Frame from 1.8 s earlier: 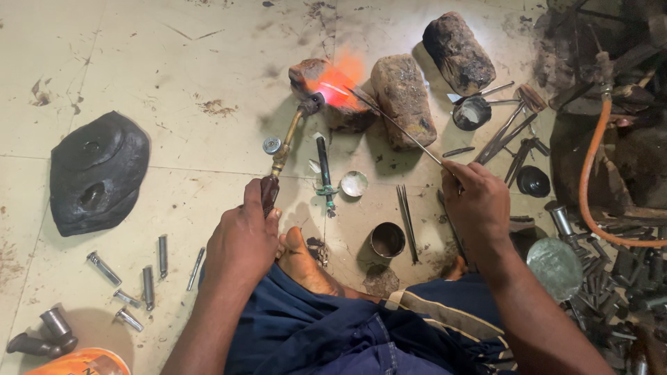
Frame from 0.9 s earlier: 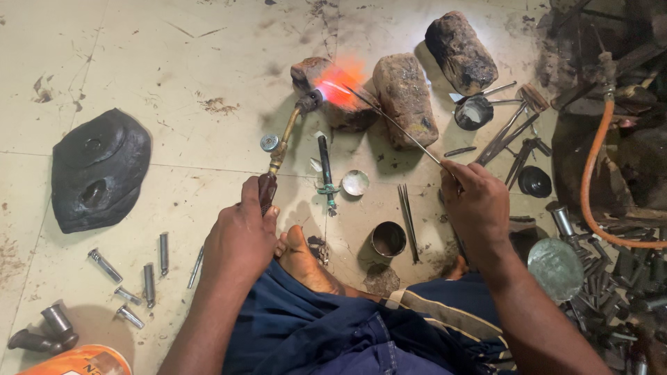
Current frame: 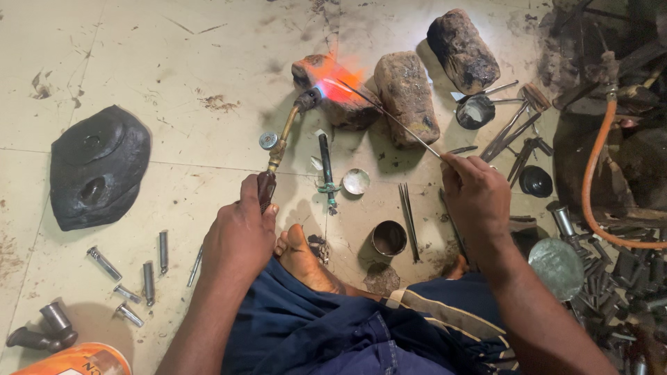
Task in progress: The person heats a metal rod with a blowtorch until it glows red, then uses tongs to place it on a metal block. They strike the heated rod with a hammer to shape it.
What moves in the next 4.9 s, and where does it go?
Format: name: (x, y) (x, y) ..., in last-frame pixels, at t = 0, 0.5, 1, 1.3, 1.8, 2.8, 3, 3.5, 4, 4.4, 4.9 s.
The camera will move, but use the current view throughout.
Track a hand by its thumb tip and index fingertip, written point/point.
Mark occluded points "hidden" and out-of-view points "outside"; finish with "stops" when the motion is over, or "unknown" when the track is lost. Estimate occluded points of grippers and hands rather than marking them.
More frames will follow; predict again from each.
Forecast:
brass blowtorch with brown handle: (277, 150) (275, 149) (276, 149) (277, 150) (292, 153) (290, 158) stops
long thin metal poker rod: (395, 122) (394, 121) (394, 120) (374, 83) (274, 78) (383, 112) (402, 133) (390, 127) (386, 128) stops
left hand: (275, 210)/(252, 179) (272, 210)/(249, 177) (272, 210)/(249, 179) (276, 212)/(254, 184) (288, 222)/(262, 187) (288, 222)/(263, 191) stops
right hand: (443, 164)/(444, 156) (446, 164)/(446, 157) (446, 162)/(446, 157) (408, 169)/(399, 149) (273, 174)/(296, 143) (435, 179)/(434, 165) (448, 186)/(448, 172) (435, 175)/(433, 163) (429, 172)/(428, 162) stops

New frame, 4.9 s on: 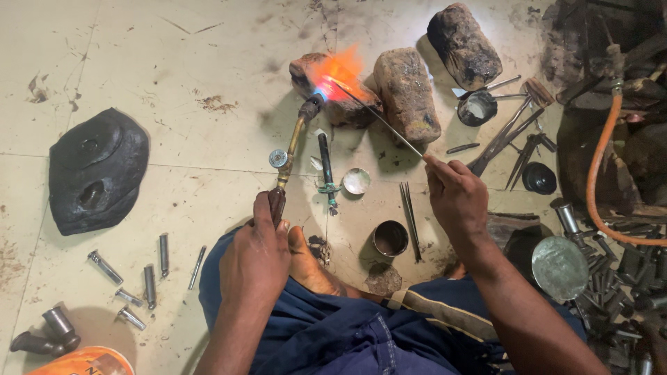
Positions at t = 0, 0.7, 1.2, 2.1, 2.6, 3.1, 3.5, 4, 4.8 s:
long thin metal poker rod: (380, 122) (382, 121) (387, 123) (391, 130) stops
right hand: (427, 167)/(425, 158) (428, 167)/(426, 156) (433, 169)/(431, 158) (436, 176)/(435, 166) (438, 177)/(437, 164) (440, 177)/(438, 166) stops

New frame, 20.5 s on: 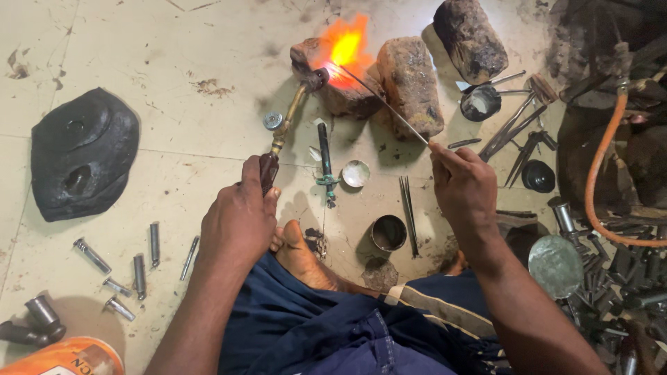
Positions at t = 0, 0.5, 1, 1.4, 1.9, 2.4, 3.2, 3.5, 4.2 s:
brass blowtorch with brown handle: (282, 128) (284, 129) (284, 130) (282, 130) (283, 130) (282, 132) (260, 124) (275, 141) (265, 134)
long thin metal poker rod: (389, 109) (388, 110) (389, 113) (390, 113) (391, 114) (394, 114) (394, 112) (397, 118) (405, 122)
left hand: (277, 193)/(254, 160) (278, 193)/(254, 160) (278, 194)/(258, 162) (277, 194)/(255, 160) (278, 195)/(255, 163) (275, 196)/(253, 162) (259, 191)/(236, 156) (267, 204)/(247, 172) (260, 204)/(241, 172)
right hand: (432, 157)/(431, 144) (433, 158)/(431, 144) (433, 159)/(430, 146) (434, 161)/(432, 147) (435, 161)/(433, 147) (438, 162)/(436, 149) (439, 162)/(438, 147) (442, 164)/(439, 150) (451, 174)/(449, 162)

